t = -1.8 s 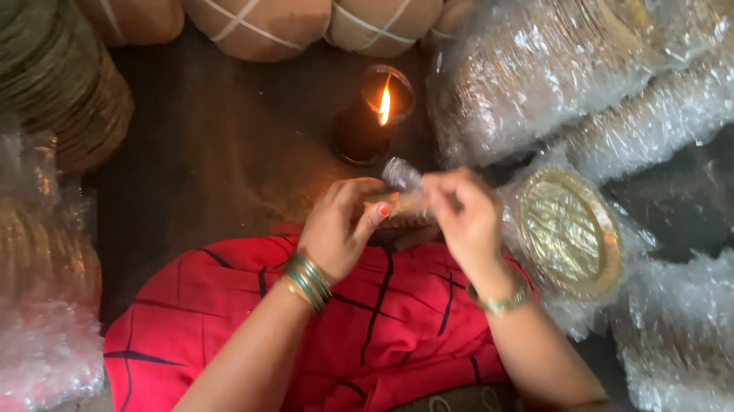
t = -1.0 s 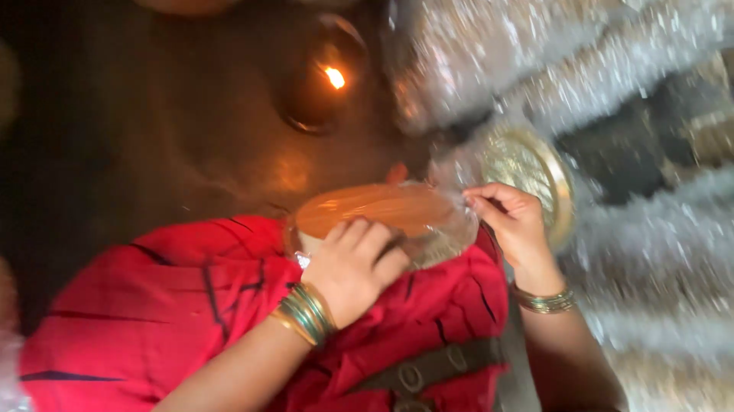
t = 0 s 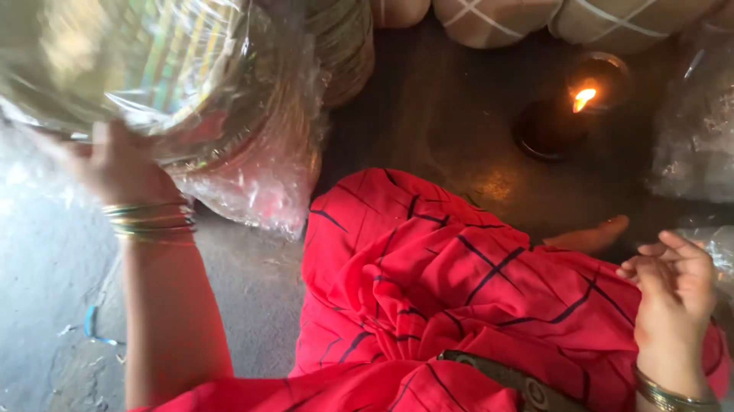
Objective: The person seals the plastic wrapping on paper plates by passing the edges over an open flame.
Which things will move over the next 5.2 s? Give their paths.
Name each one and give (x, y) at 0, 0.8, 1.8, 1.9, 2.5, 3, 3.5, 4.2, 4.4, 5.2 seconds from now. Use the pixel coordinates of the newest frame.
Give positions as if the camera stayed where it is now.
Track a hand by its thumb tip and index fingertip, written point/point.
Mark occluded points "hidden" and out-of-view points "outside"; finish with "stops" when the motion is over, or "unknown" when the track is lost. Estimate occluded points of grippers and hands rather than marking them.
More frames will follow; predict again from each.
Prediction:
plastic-wrapped pack of gold paper plates: (126, 51) (198, 80) hidden hidden hidden hidden hidden hidden hidden hidden
plastic-wrapped pack of gold paper plates: outside outside (636, 212) (638, 167) (561, 192) (595, 204) (585, 226) (563, 180) (567, 170) (556, 217)
left hand: (127, 123)/(38, 109) (314, 154)/(289, 111) (512, 195)/(523, 181) (503, 163)/(511, 143) (486, 164)/(485, 150) (486, 168)/(487, 183) (645, 220)/(648, 204) (516, 247)/(532, 157) (512, 201)/(544, 145) (543, 297)/(560, 296)
right hand: (647, 261)/(667, 249) (696, 276)/(703, 264) (698, 280)/outside outside (689, 241)/(715, 181) outside (719, 214)/(679, 170) (639, 140)/(641, 140) (640, 135)/(646, 134) (581, 321)/(613, 249)

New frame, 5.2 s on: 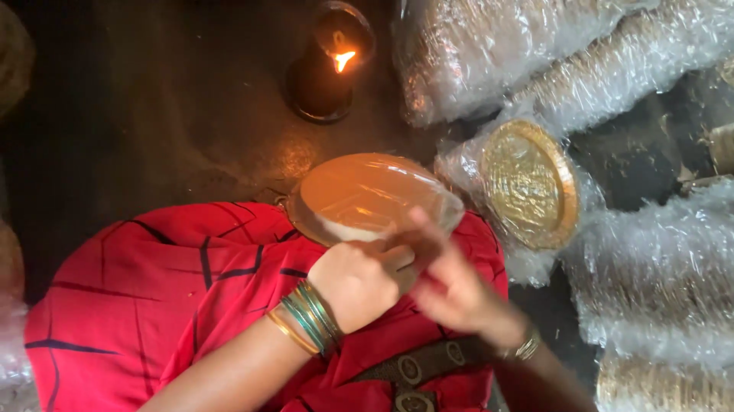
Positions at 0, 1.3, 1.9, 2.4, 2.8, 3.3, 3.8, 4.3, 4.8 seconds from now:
plastic-wrapped pack of gold paper plates: (369, 204) (355, 199) outside hidden hidden hidden hidden hidden hidden
plastic-wrapped pack of gold paper plates: (529, 183) (529, 183) (529, 183) (529, 183) (519, 186) (493, 213) (364, 163) (365, 188) (404, 205)
left hand: (393, 282)/(404, 271) (373, 233)/(399, 212) unknown
right hand: (422, 276)/(418, 209) (452, 197)/(443, 188) (460, 207)/(464, 198) (459, 209)/(468, 198) (475, 196)/(480, 186) (479, 281)/(473, 262) (434, 154)/(439, 141) (423, 179)/(412, 146) (479, 142)/(455, 145)

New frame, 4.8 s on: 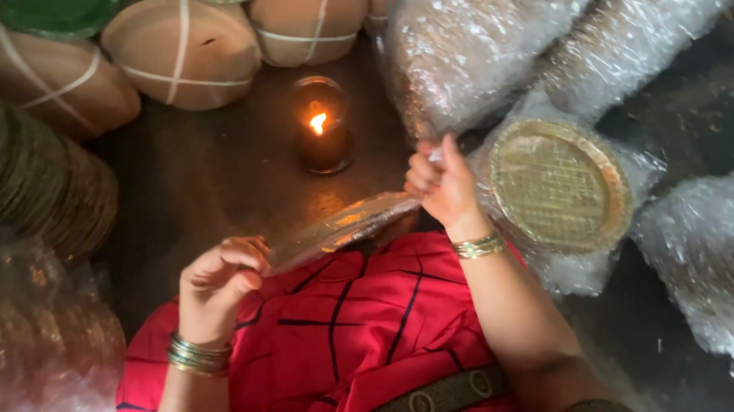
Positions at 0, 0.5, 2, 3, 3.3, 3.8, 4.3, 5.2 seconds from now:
plastic-wrapped pack of gold paper plates: (344, 227) (337, 245) (324, 245) (320, 203) (352, 222) (346, 281) outside outside
left hand: (252, 264)/(254, 262) (363, 190)/(356, 193) (333, 327)/(340, 317) (296, 221)/(284, 201) (316, 261)/(318, 239) (312, 336)/(333, 316) outside (156, 384)/(149, 368)
right hand: (450, 139)/(421, 151) (371, 199)/(361, 159) (442, 230)/(396, 203) (327, 122)/(331, 121) (390, 170)/(387, 166) (454, 219)/(455, 205) (410, 237)/(412, 223) (447, 225)/(451, 213)

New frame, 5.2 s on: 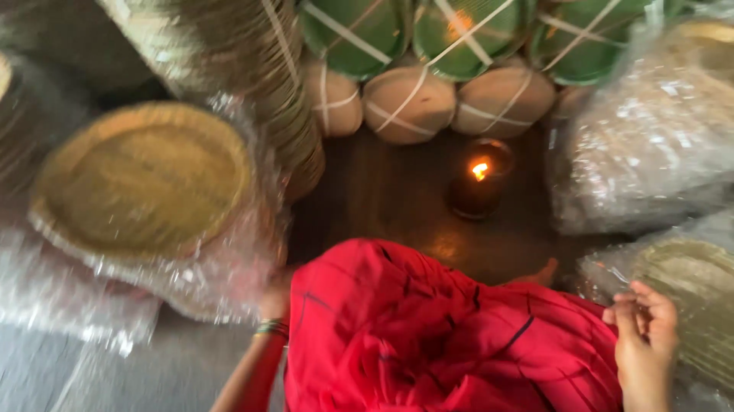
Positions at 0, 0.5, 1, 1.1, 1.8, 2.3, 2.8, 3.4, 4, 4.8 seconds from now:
plastic-wrapped pack of gold paper plates: (694, 303) (694, 303) outside outside outside (551, 256) (482, 243) (541, 256) (538, 278) (500, 198)
left hand: (289, 278)/(290, 264) (265, 282)/(275, 270) (336, 206)/(351, 206) (396, 211)/(411, 211) (487, 272)/(497, 281) (447, 238)/(452, 209) (417, 233)/(424, 216) (441, 221)/(450, 235) (580, 245)/(568, 248) (455, 236)/(471, 188)
right hand: (622, 300)/(633, 291) (616, 309)/(630, 293) (645, 309)/(661, 301) (633, 309)/(649, 299) outside/(664, 377) (643, 291)/(684, 262) (642, 281)/(630, 233) (666, 256)/(643, 266) (601, 267)/(598, 240) (547, 177)/(550, 176)

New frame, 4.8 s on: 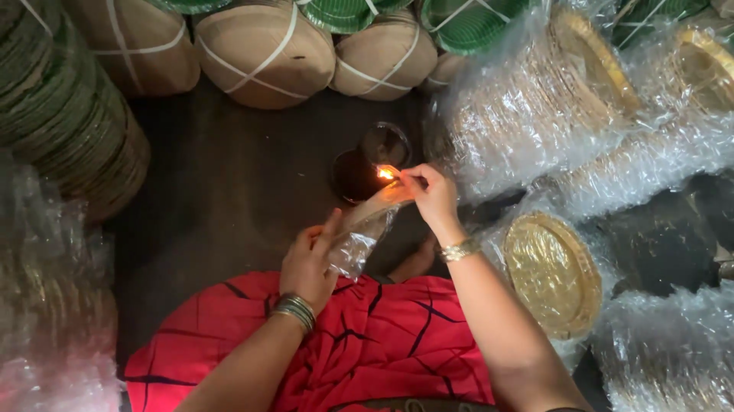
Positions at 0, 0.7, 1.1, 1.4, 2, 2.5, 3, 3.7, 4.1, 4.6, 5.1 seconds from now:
plastic-wrapped pack of gold paper plates: (369, 217) (405, 273) (414, 277) (384, 237) (404, 283) (204, 273) outside outside hidden hidden hidden
plastic-wrapped pack of gold paper plates: (550, 275) (550, 275) (550, 275) (550, 275) (550, 275) (550, 275) (550, 275) (550, 275) (568, 265) (455, 323) (390, 261)
left hand: (332, 266)/(338, 213) (385, 368)/(407, 357) (404, 270)/(396, 267) (357, 260)/(348, 240) (400, 327)/(422, 307) outside outside outside unknown
right hand: (404, 177)/(406, 175) (464, 313)/(458, 270) (440, 269)/(442, 265) (414, 181)/(416, 179) (473, 290)/(463, 278) (464, 288)/(462, 275) (446, 288)/(444, 277) (506, 262)/(510, 256) (525, 256)/(529, 244) (474, 396)/(463, 377) (439, 258)/(432, 237)

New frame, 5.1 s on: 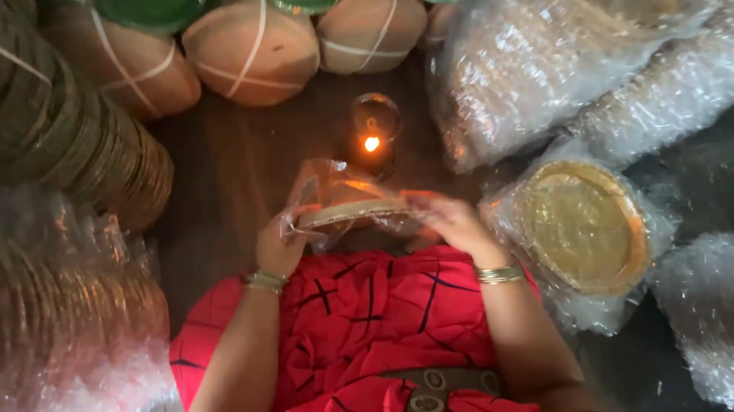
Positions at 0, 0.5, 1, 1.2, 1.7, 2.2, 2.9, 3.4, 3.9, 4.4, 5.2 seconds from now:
plastic-wrapped pack of gold paper plates: (356, 215) (356, 215) (388, 237) (389, 246) (366, 210) (320, 178) (339, 227) (319, 193) (329, 181) (362, 232) outside
left hand: (303, 226)/(305, 207) (283, 224)/(281, 219) (355, 216)/(361, 195) (428, 215)/(418, 193) (338, 202)/(335, 190) (324, 221)/(319, 182) (365, 319)/(381, 301) (339, 201)/(330, 187) (327, 206)/(328, 186) (389, 301)/(412, 284) outside
right hand: (422, 210)/(414, 190) (460, 187)/(441, 180) (479, 170)/(423, 160) (462, 188)/(419, 163) (416, 172)/(413, 167) (383, 130)/(379, 126) (434, 268)/(410, 230) (380, 157)/(381, 158) (393, 133)/(394, 133) (478, 248)/(456, 229) (468, 225)/(474, 217)

